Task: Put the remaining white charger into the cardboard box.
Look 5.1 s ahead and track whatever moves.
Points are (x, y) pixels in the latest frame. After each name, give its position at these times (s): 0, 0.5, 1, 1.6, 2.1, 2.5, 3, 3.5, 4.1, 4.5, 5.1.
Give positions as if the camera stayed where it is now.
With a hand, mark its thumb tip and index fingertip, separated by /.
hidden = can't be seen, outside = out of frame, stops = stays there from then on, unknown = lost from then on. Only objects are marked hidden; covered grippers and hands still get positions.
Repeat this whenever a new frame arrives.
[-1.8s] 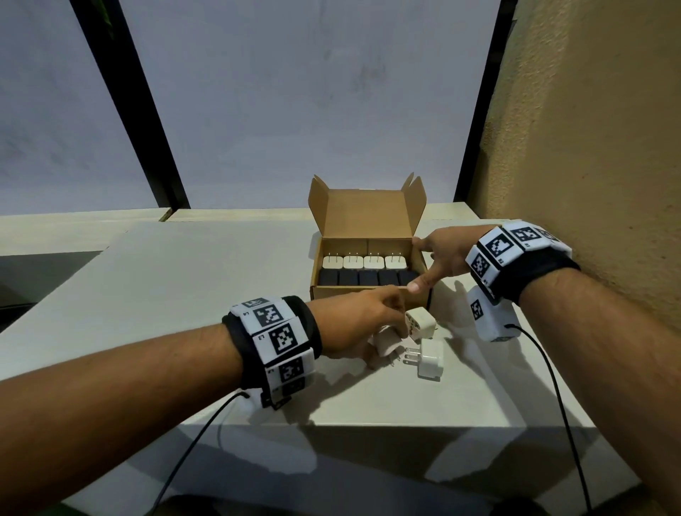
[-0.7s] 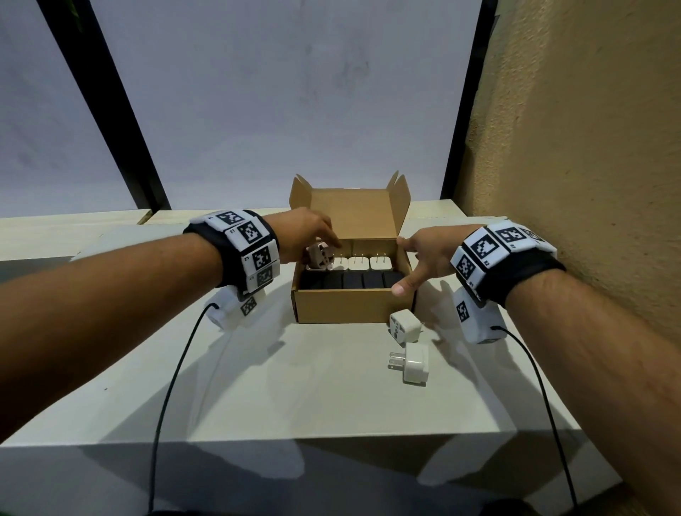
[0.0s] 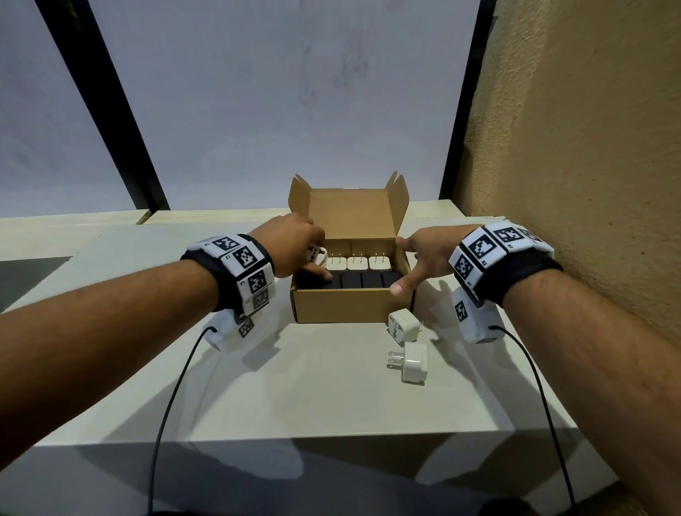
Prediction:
white plug adapter: (413, 362) (413, 362) (413, 362) (402, 373) (345, 245) (335, 247) (335, 258) stops
white plug adapter: (403, 326) (403, 326) (403, 326) (403, 326) (403, 326) (403, 326) (403, 326) (403, 326) (393, 342) (364, 249) (353, 233)
left hand: (335, 276)/(318, 246) (338, 277)/(312, 250) (355, 266)/(350, 243) (403, 398)/(412, 353) (360, 263)/(373, 238) (337, 260)/(343, 239) (337, 269)/(350, 250) (392, 303)/(399, 297) (392, 363)/(411, 343) (383, 257)/(381, 233) (365, 236)/(376, 224)

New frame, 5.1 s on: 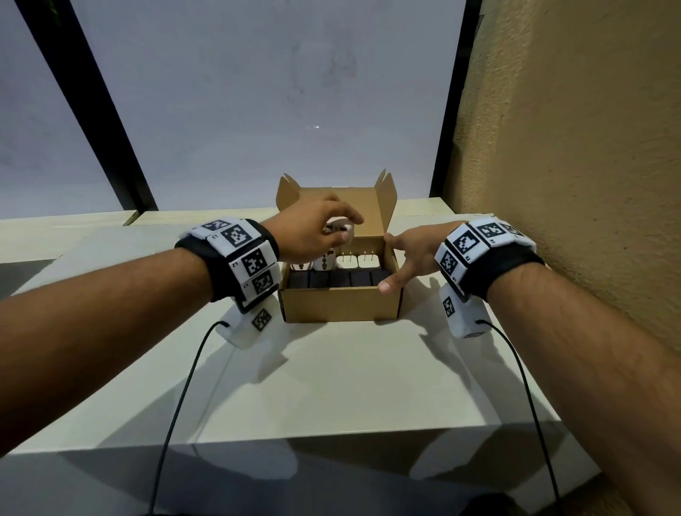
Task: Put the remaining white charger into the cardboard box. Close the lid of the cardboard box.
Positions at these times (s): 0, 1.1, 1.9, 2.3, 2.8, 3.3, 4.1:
white plug adapter: (339, 231) (350, 258) stops
cardboard box with hinged lid: (339, 260) (339, 260) (339, 260) (339, 260) (339, 260) (321, 239) (300, 257)
left hand: (352, 234)/(363, 222) (347, 261)/(363, 244) (370, 281)/(384, 280) (337, 280)/(334, 288) (279, 206)/(277, 201) (275, 209)/(255, 185) (280, 229)/(292, 227)
right hand: (374, 289)/(386, 241) (375, 290)/(384, 240) (373, 290)/(384, 240) (369, 292)/(382, 242) (383, 240)/(403, 212) (401, 226)/(399, 200) (393, 215)/(379, 219)

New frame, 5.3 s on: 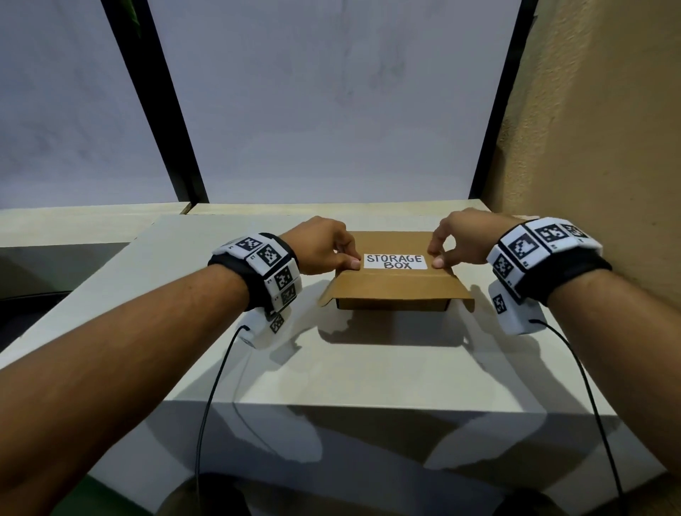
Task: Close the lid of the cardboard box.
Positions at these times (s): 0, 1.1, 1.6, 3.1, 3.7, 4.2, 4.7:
left hand: (361, 263)/(357, 259) (351, 270)/(346, 262) (349, 291)/(329, 293) (341, 311)/(351, 259) (341, 307)/(348, 259) stops
right hand: (428, 269)/(429, 255) (427, 273)/(426, 243) (435, 294)/(433, 263) (439, 321)/(431, 251) (434, 311)/(425, 242) (435, 307)/(424, 248) (430, 298)/(422, 252)

